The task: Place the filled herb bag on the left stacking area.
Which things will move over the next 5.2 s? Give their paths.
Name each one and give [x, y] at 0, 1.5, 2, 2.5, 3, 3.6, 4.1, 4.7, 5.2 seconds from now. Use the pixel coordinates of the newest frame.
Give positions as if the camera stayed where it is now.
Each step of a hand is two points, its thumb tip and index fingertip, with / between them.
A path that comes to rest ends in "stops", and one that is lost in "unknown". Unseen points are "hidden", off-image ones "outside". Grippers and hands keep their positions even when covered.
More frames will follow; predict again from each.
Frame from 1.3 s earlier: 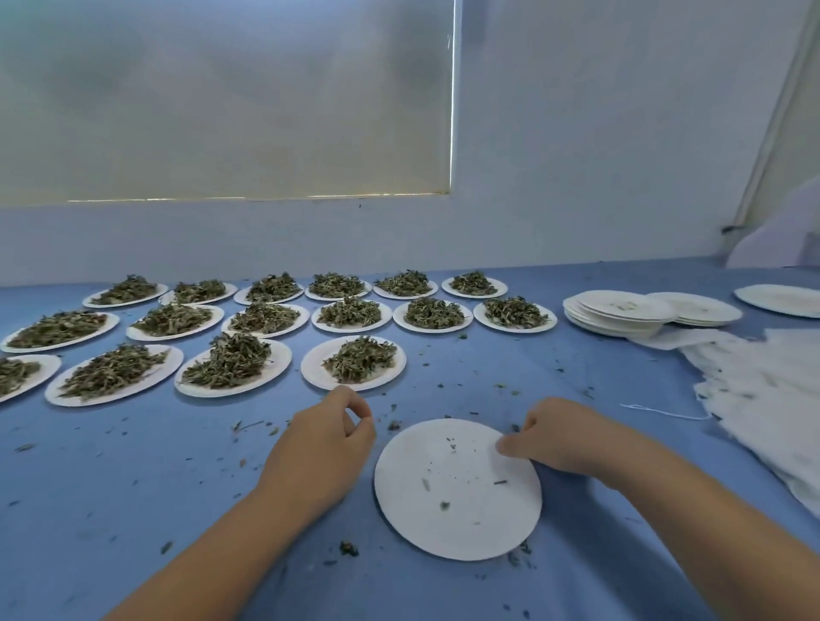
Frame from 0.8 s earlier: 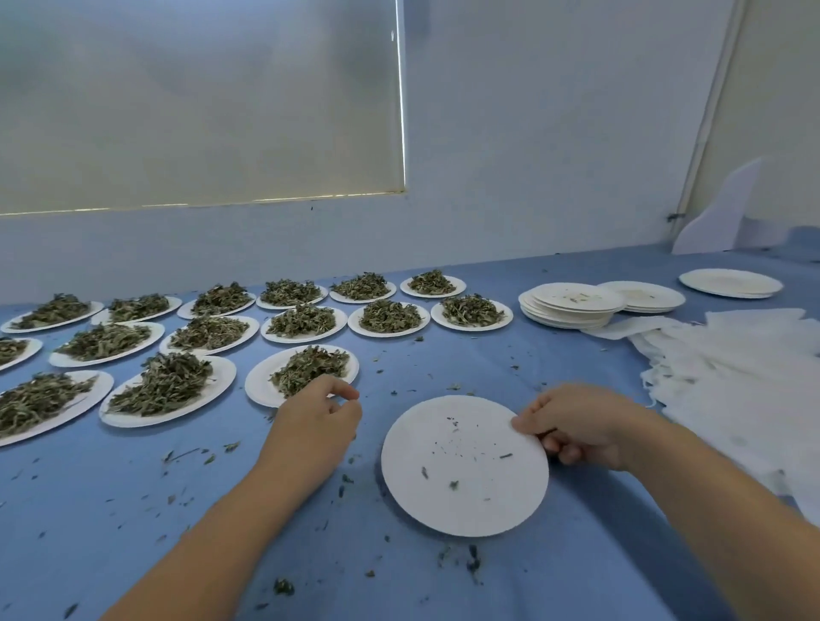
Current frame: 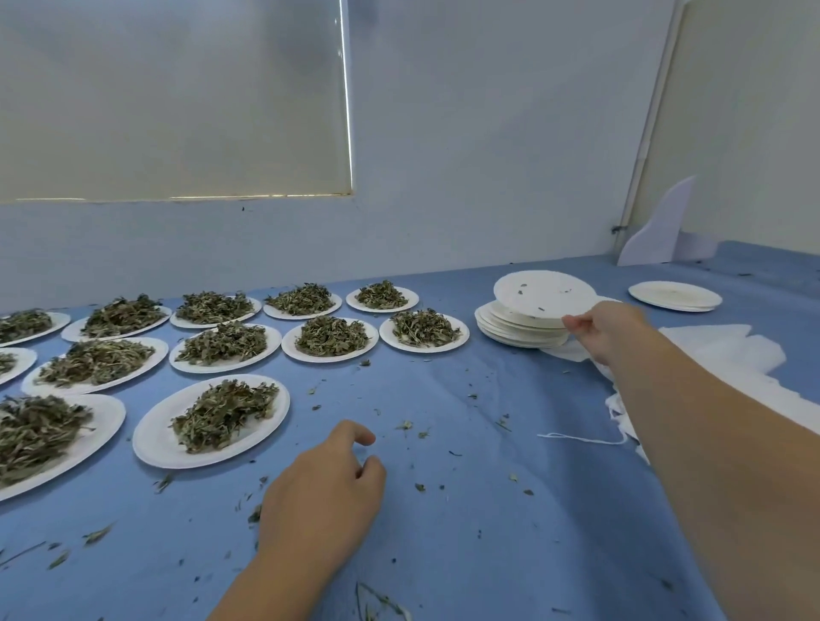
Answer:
empty white paper plate: [545, 294] [539, 310] stops
white drawstring filter bag: hidden [525, 391] [384, 451] [169, 578] [141, 572] [99, 558] [91, 495] [201, 436] [232, 445]
white paper plate for herbs: [211, 421] [211, 421] [211, 421] [211, 421] [202, 424] [261, 428] [289, 592] outside outside
bunch of dried green herbs: [223, 412] [223, 412] [223, 412] [223, 412] [212, 414] [269, 418] [297, 561] [277, 599] [277, 599]
left hand: [370, 446]/[376, 433] [361, 432]/[372, 419] [243, 390]/[319, 408] [91, 555]/[89, 571] [60, 517]/[55, 545] [5, 540]/outside outside/[6, 500] [179, 425]/[169, 449] [250, 461]/[222, 490]
right hand: [580, 320]/[581, 314] [537, 333]/[551, 369] [408, 319]/[451, 377] [290, 420]/[296, 440] [279, 416]/[280, 414] [331, 415]/[332, 420] [362, 499]/[360, 508] [293, 440]/[302, 453] [255, 454]/[240, 450]

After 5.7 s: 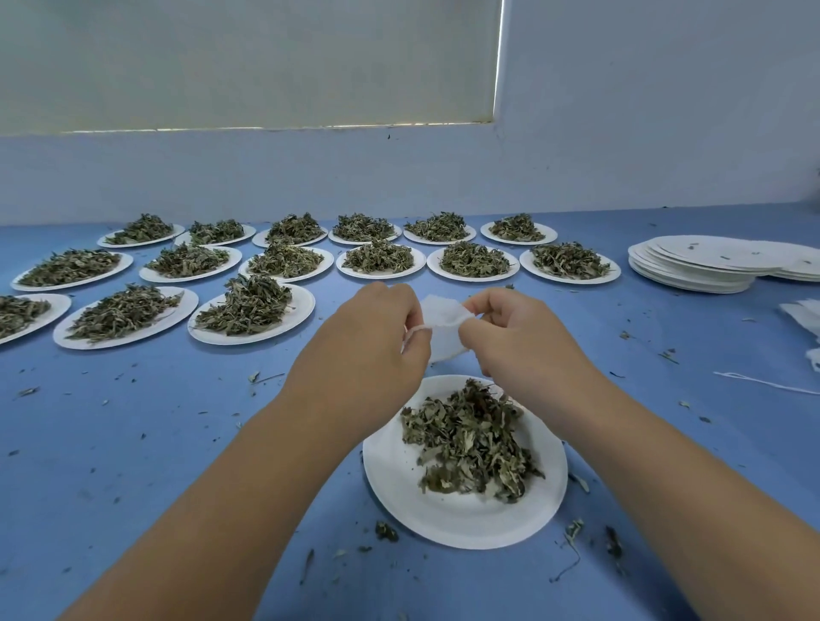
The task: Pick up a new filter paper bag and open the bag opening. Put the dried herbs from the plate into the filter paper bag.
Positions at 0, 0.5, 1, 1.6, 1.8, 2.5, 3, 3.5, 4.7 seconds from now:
white drawstring filter bag: [442, 327] [444, 344] [401, 320] [415, 346] [419, 351] [430, 356] [437, 350] [440, 349] [422, 360]
bunch of dried green herbs: [470, 440] [470, 440] [468, 446] [464, 447] [466, 447] [460, 416] [460, 420] [458, 424] [446, 412]
left hand: [426, 317]/[418, 329] [423, 326]/[426, 326] [373, 307]/[378, 319] [385, 327]/[388, 340] [389, 329]/[389, 341] [407, 342]/[411, 357] [433, 357]/[439, 374] [440, 355]/[442, 375] [409, 336]/[414, 356]
right hand: [459, 326]/[450, 321] [461, 343]/[461, 343] [436, 429]/[457, 396] [446, 424]/[435, 396] [453, 406]/[439, 394] [457, 376]/[450, 374] [443, 369]/[436, 367] [422, 386]/[447, 354] [405, 433]/[448, 349]

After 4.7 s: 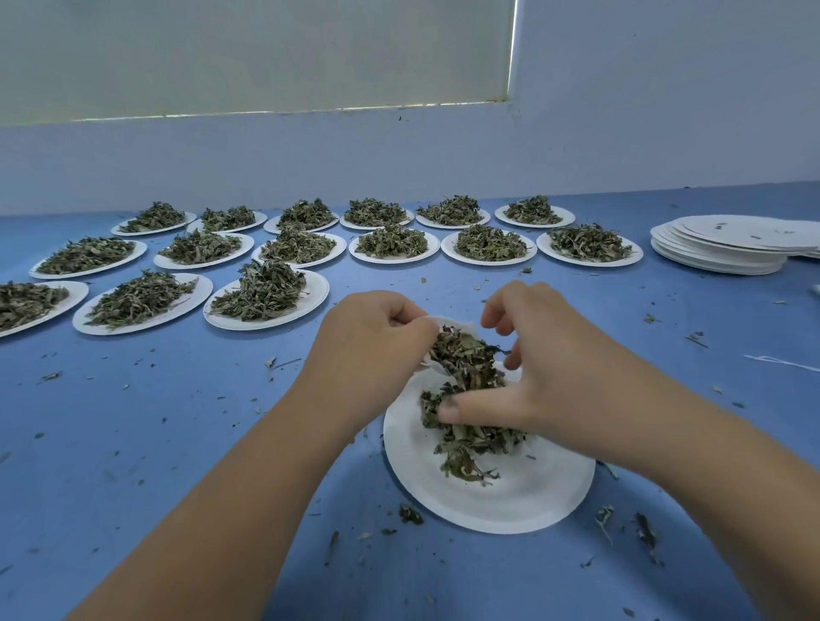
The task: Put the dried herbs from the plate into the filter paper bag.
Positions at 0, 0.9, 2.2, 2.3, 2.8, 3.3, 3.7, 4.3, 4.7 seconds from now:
white drawstring filter bag: [443, 342] [456, 351] [443, 340] [446, 339] [462, 348] [454, 343] [456, 334] [445, 330] [450, 333]
bunch of dried green herbs: [470, 394] [473, 416] stops
left hand: [429, 318]/[435, 339] [452, 323]/[489, 317] [428, 296]/[450, 299] [429, 297]/[454, 299] [458, 313]/[493, 310] [453, 308]/[479, 308] [436, 291]/[455, 295] [436, 283]/[455, 289] [442, 286]/[457, 295]
right hand: [430, 416]/[471, 330] [457, 345]/[453, 343] [458, 347]/[475, 317] [471, 340]/[478, 324] [461, 338]/[458, 325] [469, 331]/[444, 324] [480, 293]/[474, 271] [434, 307]/[431, 315] [437, 303]/[458, 312]

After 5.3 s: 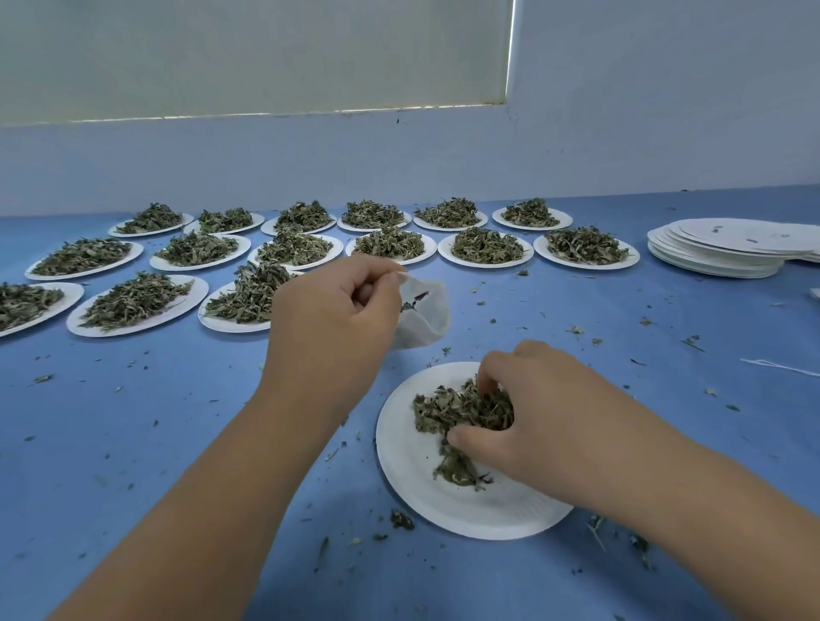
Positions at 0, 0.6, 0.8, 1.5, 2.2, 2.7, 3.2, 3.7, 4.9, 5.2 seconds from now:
white drawstring filter bag: [420, 314] [431, 325] [444, 338] [472, 352] [468, 349] [463, 350] [457, 339] [465, 348] [417, 314] [423, 316]
bunch of dried green herbs: [466, 417] [467, 414] [474, 409] [472, 417] [469, 416] [466, 419] [466, 419] [466, 419] [459, 434] [455, 431]
left hand: [390, 275]/[416, 279] [405, 285]/[421, 287] [421, 296]/[437, 297] [464, 325]/[490, 332] [464, 310]/[490, 320] [466, 313]/[488, 322] [440, 294]/[458, 304] [458, 308]/[483, 316] [387, 269]/[416, 276] [391, 275]/[414, 278]
right hand: [438, 422]/[470, 392] [482, 399]/[477, 393] [502, 366]/[490, 347] [461, 359]/[458, 337] [469, 342]/[471, 323] [467, 342]/[448, 343] [481, 332]/[488, 296] [469, 338]/[452, 339] [432, 467]/[406, 401] [443, 447]/[414, 433]

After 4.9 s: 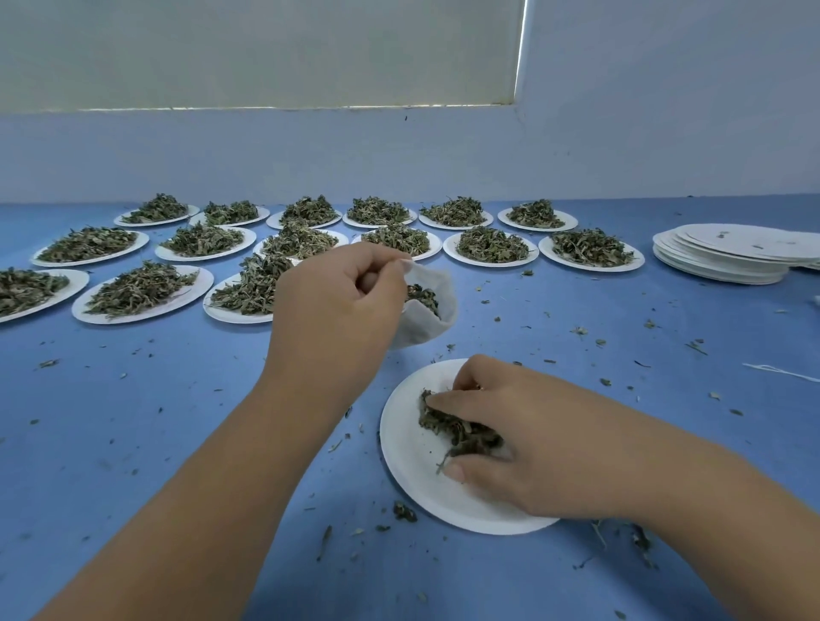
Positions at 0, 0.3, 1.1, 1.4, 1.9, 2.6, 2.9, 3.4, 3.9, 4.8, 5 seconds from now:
white drawstring filter bag: [425, 307] [431, 310] [463, 335] [477, 342] [478, 347] [474, 353] [462, 338] stops
bunch of dried green herbs: [463, 429] [459, 426] [505, 366] [502, 346] [496, 341] [484, 331] [479, 327] [479, 332] [477, 330] stops
left hand: [396, 262]/[425, 270] [399, 268]/[423, 272] [446, 303]/[462, 305] [469, 320]/[479, 335] [471, 314]/[499, 324] [476, 318]/[498, 331] [457, 290]/[469, 304] [459, 297]/[476, 311] [471, 303]/[491, 310] [451, 292]/[469, 301] [456, 294]/[477, 304]
right hand: [436, 460]/[411, 395] [447, 441]/[418, 427] [488, 364]/[474, 342] [480, 355]/[486, 337] [469, 361]/[464, 335] [477, 351]/[470, 348] [484, 337]/[492, 272] [477, 351]/[473, 324] [478, 348]/[482, 334] [486, 340]/[483, 330] [491, 338]/[481, 334]

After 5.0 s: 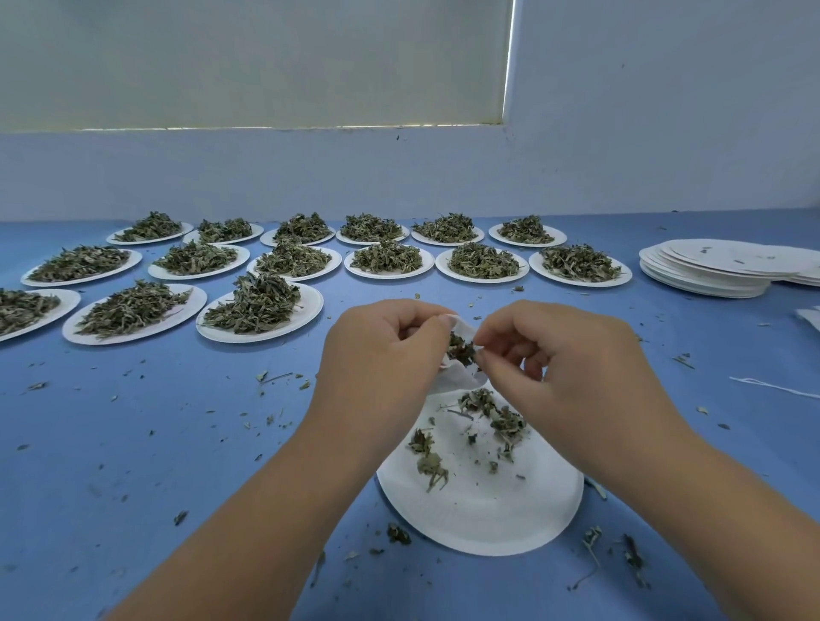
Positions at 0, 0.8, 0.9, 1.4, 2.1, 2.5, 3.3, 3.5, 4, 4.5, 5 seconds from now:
white drawstring filter bag: [459, 360] [461, 365] [456, 364] [447, 358] [412, 333] [415, 332] [413, 327] [413, 327] [416, 329] [428, 333] [439, 348]
bunch of dried green herbs: [461, 350] [451, 344] [450, 343] [444, 340] [417, 319] [420, 320] [415, 318] [416, 319] [417, 322] [423, 324] hidden
left hand: [447, 315]/[467, 324] [455, 318]/[476, 323] [448, 310]/[470, 316] [437, 299]/[456, 304] [394, 270]/[411, 272] [395, 272]/[413, 274] [387, 272]/[411, 274] [387, 273]/[413, 275] [393, 278]/[417, 278] [396, 288]/[424, 287] [411, 300]/[433, 300]
right hand: [481, 357]/[471, 354] [424, 412]/[447, 402] [427, 408]/[463, 410] [463, 375]/[445, 362] [464, 455]/[469, 429] [405, 475]/[391, 433] [425, 468]/[444, 437] [453, 455]/[425, 428] [472, 455]/[441, 441] [456, 450]/[448, 455] [479, 416]/[467, 418]

